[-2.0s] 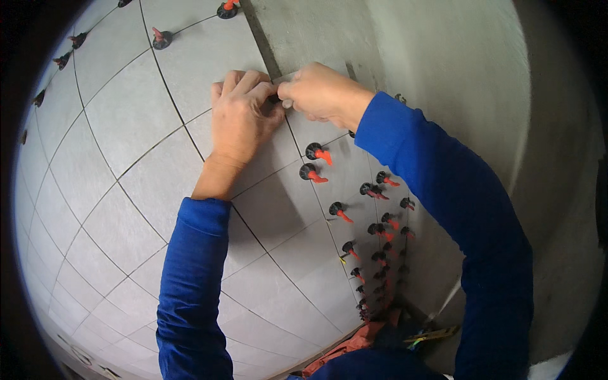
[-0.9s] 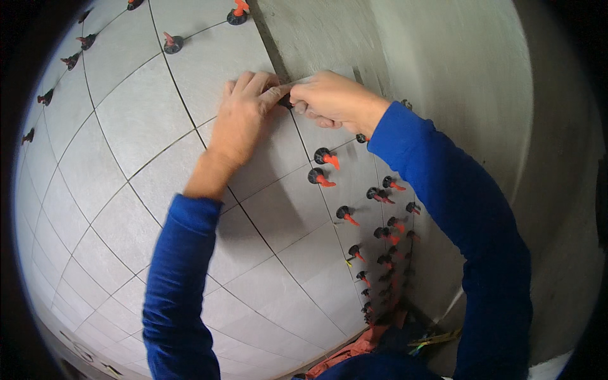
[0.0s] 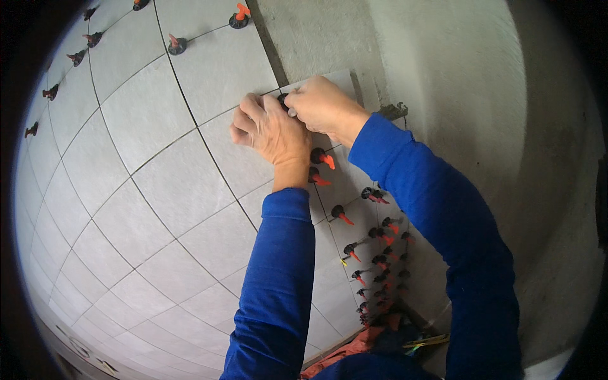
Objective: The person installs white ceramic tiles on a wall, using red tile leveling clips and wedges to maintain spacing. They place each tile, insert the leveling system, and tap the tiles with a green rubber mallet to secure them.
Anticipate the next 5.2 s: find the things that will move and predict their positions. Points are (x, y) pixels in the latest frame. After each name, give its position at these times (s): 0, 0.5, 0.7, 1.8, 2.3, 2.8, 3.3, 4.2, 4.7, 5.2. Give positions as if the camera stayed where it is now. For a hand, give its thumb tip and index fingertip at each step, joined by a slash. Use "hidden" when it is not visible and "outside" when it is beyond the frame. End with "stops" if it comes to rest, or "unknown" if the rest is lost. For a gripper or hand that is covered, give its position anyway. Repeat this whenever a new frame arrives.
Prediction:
left hand: (291, 105)/(276, 103) (285, 108)/(277, 99) (282, 107)/(278, 96) (290, 131)/(278, 88) (293, 130)/(280, 86) (291, 130)/(280, 89) (296, 127)/(283, 88) (290, 129)/(281, 88) (293, 129)/(284, 89) (286, 134)/(286, 85)
right hand: (288, 100)/(291, 111) (287, 103)/(293, 113) (287, 104)/(293, 115) (346, 120)/(363, 110) (345, 124)/(362, 111) (331, 91)/(346, 72) (326, 101)/(339, 73) (362, 107)/(370, 92) (321, 170)/(328, 157) (322, 168)/(327, 160)

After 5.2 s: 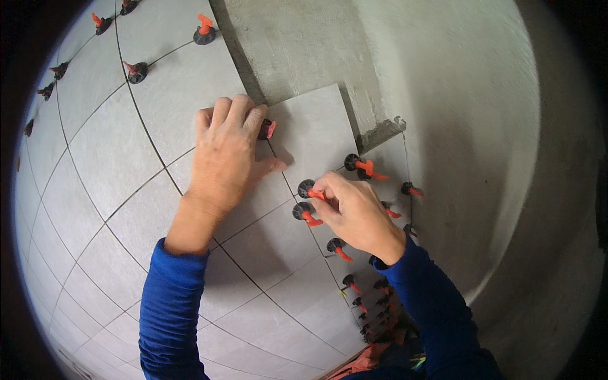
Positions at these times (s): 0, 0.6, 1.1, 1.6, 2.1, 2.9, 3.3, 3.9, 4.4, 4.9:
left hand: (270, 164)/(265, 108) (257, 165)/(261, 105) (296, 195)/(305, 181) (297, 192)/(299, 180) (306, 196)/(300, 184) (308, 201)/(303, 190) (308, 202)/(304, 189) (305, 202)/(307, 189) (303, 202)/(308, 187) (283, 275)/(277, 262)
right hand: (312, 201)/(318, 192) (313, 204)/(322, 188) (314, 199)/(330, 201) (313, 198)/(328, 201) (316, 194)/(330, 198) (316, 197)/(327, 198) (316, 197)/(328, 199) (319, 199)/(327, 200) (317, 199)/(329, 201) (328, 207)/(317, 181)

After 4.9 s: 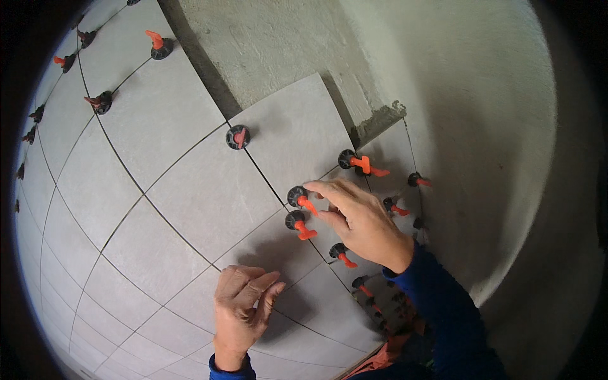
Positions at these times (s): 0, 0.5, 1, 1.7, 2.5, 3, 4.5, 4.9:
left hand: (282, 289)/(274, 277) (239, 222)/(221, 185) (273, 182)/(231, 124) (278, 191)/(237, 120) (339, 164)/(348, 157) (342, 160)/(352, 154) (340, 151)/(357, 160) (340, 145)/(353, 154)
right hand: (325, 213)/(309, 186) (364, 133)/(360, 118) (341, 140)/(348, 134) (355, 130)/(361, 130) (360, 166)/(373, 168) (361, 168)/(372, 168) (361, 162)/(374, 163) (360, 159)/(369, 158)

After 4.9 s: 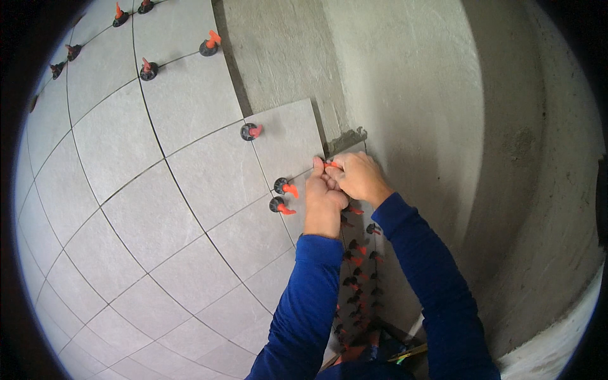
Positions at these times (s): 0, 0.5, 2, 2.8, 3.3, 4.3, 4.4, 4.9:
left hand: (312, 158)/(322, 165) (326, 207)/(339, 209) (219, 160)/(218, 149) (206, 128)/(205, 118) (201, 129)/(198, 131) (224, 135)/(242, 117) (226, 133)/(243, 116) (260, 194)/(237, 157)
right hand: (328, 167)/(335, 168) (331, 169)/(340, 171) (264, 123)/(251, 120) (435, 203)/(436, 197) (430, 230)/(426, 221) (338, 196)/(336, 182) (326, 194)/(321, 179) (318, 220)/(315, 210)

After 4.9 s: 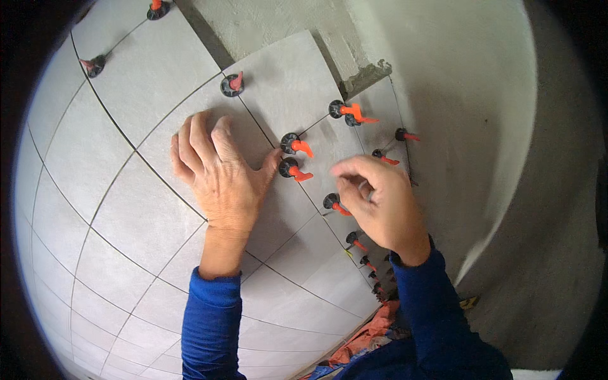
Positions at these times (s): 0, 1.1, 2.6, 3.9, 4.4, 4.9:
left hand: (268, 157)/(227, 119) (272, 278)/(250, 274) (301, 346)/(289, 338) (293, 153)/(292, 136) (296, 154)/(295, 140) (235, 131)/(224, 114)
right hand: (343, 182)/(338, 170) (377, 328)/(390, 297) outside (300, 146)/(316, 148) (302, 148)/(316, 147) (290, 89)/(290, 78)

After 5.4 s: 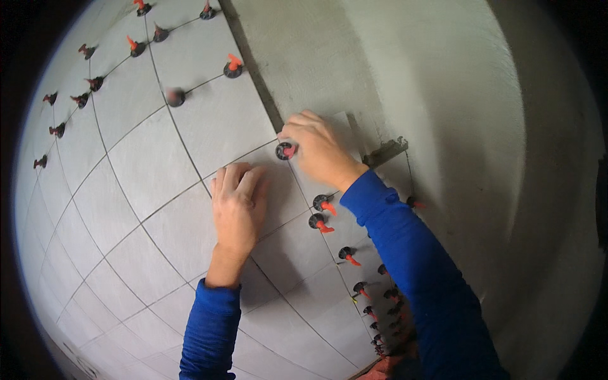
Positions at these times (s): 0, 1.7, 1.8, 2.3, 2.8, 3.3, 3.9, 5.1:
green rubber mallet: hidden outside outside outside outside outside outside (321, 82)
right hand: (298, 144)/(284, 138) (421, 160)/(428, 156) (445, 241)/(449, 239) outside outside outside/(436, 378) outside (349, 92)/(331, 71)

